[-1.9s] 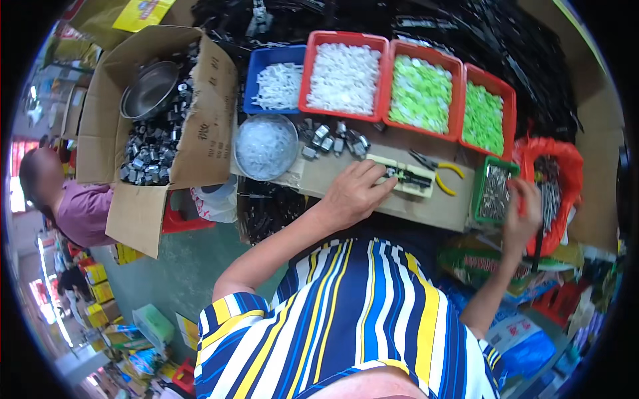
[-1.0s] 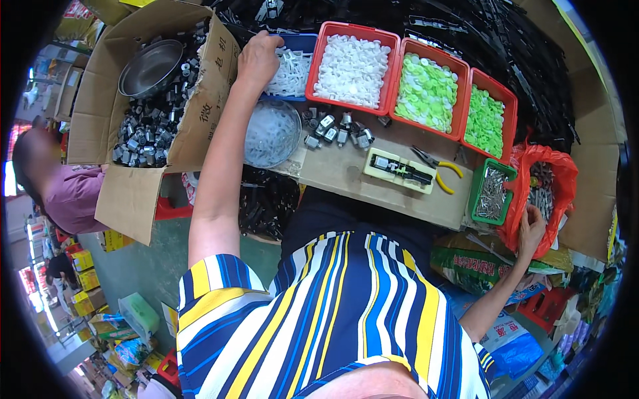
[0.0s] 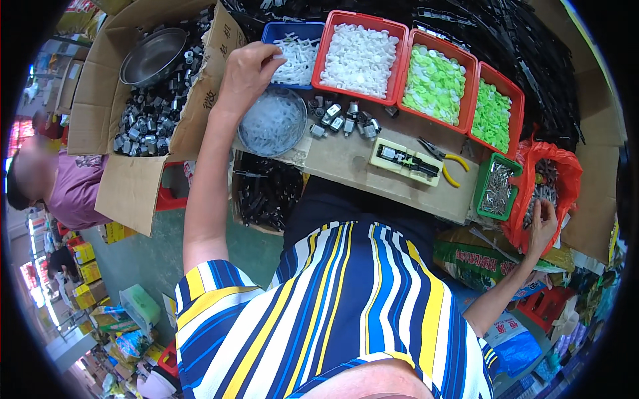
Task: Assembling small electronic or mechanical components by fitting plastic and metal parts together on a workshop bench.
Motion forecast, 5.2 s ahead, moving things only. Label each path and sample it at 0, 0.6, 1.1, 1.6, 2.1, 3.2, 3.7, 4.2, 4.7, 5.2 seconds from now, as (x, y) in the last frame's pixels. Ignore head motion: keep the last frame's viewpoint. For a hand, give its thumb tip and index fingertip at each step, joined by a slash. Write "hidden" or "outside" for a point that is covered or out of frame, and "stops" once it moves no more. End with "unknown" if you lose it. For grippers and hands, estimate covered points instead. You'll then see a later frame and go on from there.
white plastic gear shaft: (281, 59) (295, 99) (298, 103) (301, 107) (362, 129) (398, 152) (394, 153) (406, 158) hidden hidden
grey rod piece: hidden hidden hidden (516, 176) (390, 147) (417, 156) (432, 168) (426, 166) stops
left hand: (281, 59)/(278, 52) (291, 101)/(289, 96) (290, 104)/(290, 100) (293, 110)/(291, 102) (354, 131)/(355, 124) (388, 153)/(401, 135) (392, 160)/(397, 144) (397, 165)/(403, 150) (406, 167)/(410, 155) (410, 166)/(412, 160)
right hand: (538, 201)/(539, 200) (542, 197)/(543, 194) (540, 193)/(542, 187) (519, 178)/(519, 166) (397, 151)/(397, 149) (429, 152)/(424, 154) (444, 160)/(440, 162) (434, 162)/(434, 167) (430, 168)/(436, 167) (432, 171)/(443, 164)

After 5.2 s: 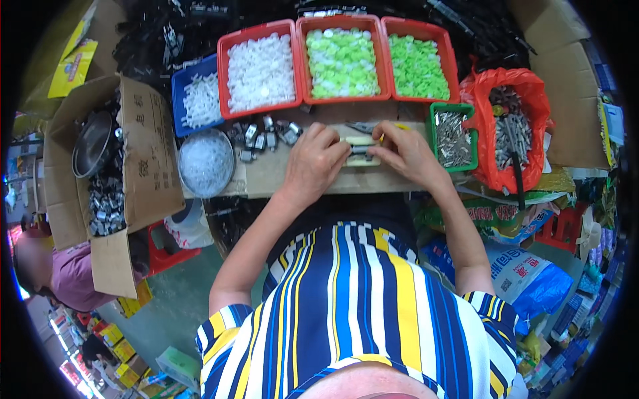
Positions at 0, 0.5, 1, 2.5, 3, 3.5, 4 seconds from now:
black plastic housing cover: hidden outside outside (333, 149) (334, 150) (338, 153) (341, 147)
left hand: (346, 154)/(345, 148) (333, 155)/(330, 146) (326, 149)/(325, 136) (294, 132)/(296, 125) (305, 144)/(301, 133) (317, 158)/(312, 142) (332, 160)/(326, 137)
right hand: (372, 149)/(382, 137) (405, 6)/outside (397, 2)/outside (350, 158)/(348, 138) (349, 159)/(346, 139) (350, 161)/(351, 142) (350, 156)/(350, 138)

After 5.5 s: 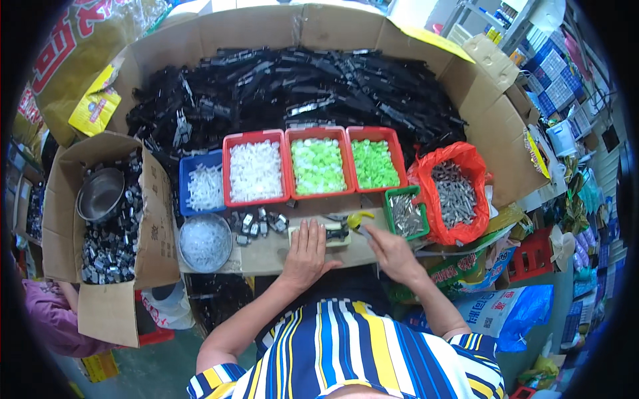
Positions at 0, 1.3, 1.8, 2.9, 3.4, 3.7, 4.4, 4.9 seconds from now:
black plastic housing cover: (329, 233) (329, 233) (329, 233) (329, 233) (329, 233) (329, 233) (331, 233) (305, 216)
small yellow-headed hammer: (365, 232) (357, 236) (330, 232) (363, 233) (355, 230) (366, 228) (456, 181) (465, 193)
left hand: (336, 264)/(319, 226) (341, 258)/(322, 223) (342, 266)/(334, 239) (317, 260)/(318, 241) (324, 256)/(325, 237) (322, 249)/(323, 232) (311, 241)/(315, 223) (306, 232)/(306, 208)
right hand: (372, 242)/(367, 226) (361, 243)/(357, 225) (342, 238)/(333, 218) (357, 242)/(355, 224) (358, 235)/(357, 222) (368, 237)/(367, 222) (453, 180)/(460, 170) (438, 194)/(441, 183)

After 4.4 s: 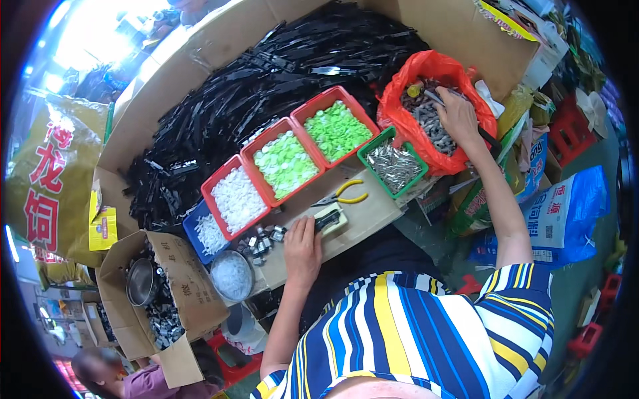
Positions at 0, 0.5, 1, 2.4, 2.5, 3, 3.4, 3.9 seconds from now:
black gearbox housing with motor and gears: hidden (288, 225) (300, 248) (315, 221) (307, 222) (290, 235) (296, 245) (303, 280)
black plastic housing cover: (324, 221) (285, 219) (291, 248) (282, 257) (274, 256) (255, 252) (257, 263) (239, 298)
small yellow-headed hammer: (439, 103) (456, 112) stops
yellow-handled pliers: (336, 198) (336, 198) (342, 194) (326, 184) (340, 180) (321, 213) (327, 227) (340, 245)
left hand: (317, 235)/(311, 217) (303, 231)/(291, 209) (313, 243)/(302, 232) (327, 224)/(318, 214) (317, 226)/(307, 211) (297, 231)/(296, 222) (301, 240)/(306, 235) (298, 271)/(321, 280)
right hand: (438, 103)/(439, 89) (423, 128)/(420, 115) (359, 207)/(352, 200) (343, 197)/(331, 196) (357, 199)/(348, 201) (348, 217)/(328, 214) (346, 228)/(339, 226) (358, 243)/(350, 240)

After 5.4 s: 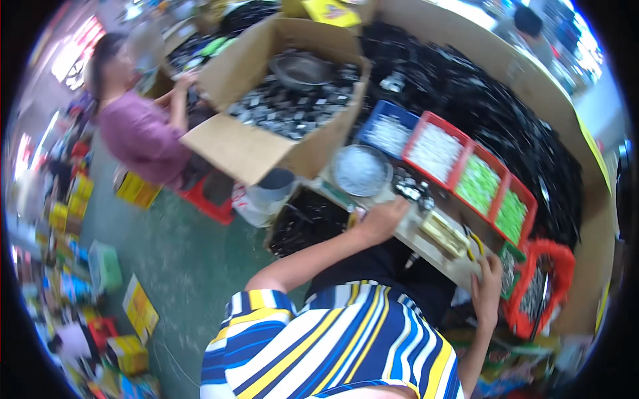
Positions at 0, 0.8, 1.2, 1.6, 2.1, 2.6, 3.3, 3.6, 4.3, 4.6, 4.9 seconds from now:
small silver motor: hidden (396, 199) (397, 206) (401, 207) (397, 211) (396, 201) (397, 205) (398, 203) (414, 214) (416, 213) (425, 218)
black plastic housing half: hidden hidden hidden hidden (445, 111) (453, 197) (444, 162) (449, 205) (436, 228) stops
left hand: (395, 217)/(404, 207) (393, 208)/(395, 198) (396, 213)/(396, 204) (396, 216)/(399, 207) (393, 220)/(396, 211) (391, 208)/(393, 201) (394, 213)/(395, 206) (393, 210)/(395, 202) (409, 220)/(414, 206) (409, 220)/(418, 207) (418, 224)/(428, 210)
right hand: (476, 277)/(482, 261) (478, 267)/(481, 258) (468, 192)/(467, 183) (447, 110)/(439, 103) (458, 109)/(452, 101) (454, 210)/(463, 208) (445, 172)/(451, 158) (452, 216)/(457, 197) (439, 241)/(441, 232) (439, 243)/(439, 233) (431, 234)/(438, 221)

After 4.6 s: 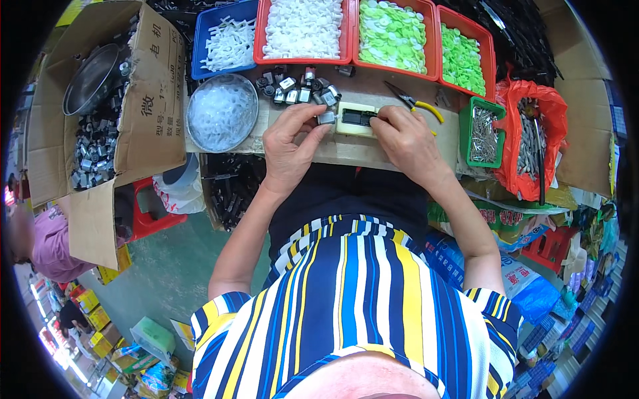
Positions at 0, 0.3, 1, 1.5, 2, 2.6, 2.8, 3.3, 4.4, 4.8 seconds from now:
small silver motor: (326, 118) (342, 119) (351, 115) (353, 117) (353, 118) (353, 118) (353, 118) hidden hidden hidden
black plastic housing half: (366, 119) (363, 120) (372, 121) (381, 123) (381, 123) (381, 123) (381, 123) (381, 123) hidden hidden
small white gear: hidden hidden hidden hidden hidden (324, 39) (341, 54) (381, 102) (386, 125) (364, 136)
thin metal pin: hidden hidden hidden hidden hidden hidden hidden (394, 104) (390, 123) (370, 131)
left hand: (324, 128)/(324, 107) (336, 129)/(340, 106) (350, 118)/(349, 109) (345, 120)/(342, 106) (313, 29)/(308, 22) (324, 39)/(324, 36) (336, 52)/(339, 49) (366, 97)/(371, 98) (378, 123)/(379, 123) (361, 140)/(363, 147)
right hand: (382, 136)/(375, 122) (362, 133)/(362, 113) (360, 124)/(364, 112) (452, 116)/(458, 106) (482, 131)/(486, 128) (483, 127)/(485, 125) (487, 127)/(489, 125) (402, 108)/(405, 103) (392, 119)/(401, 120) (368, 131)/(371, 126)

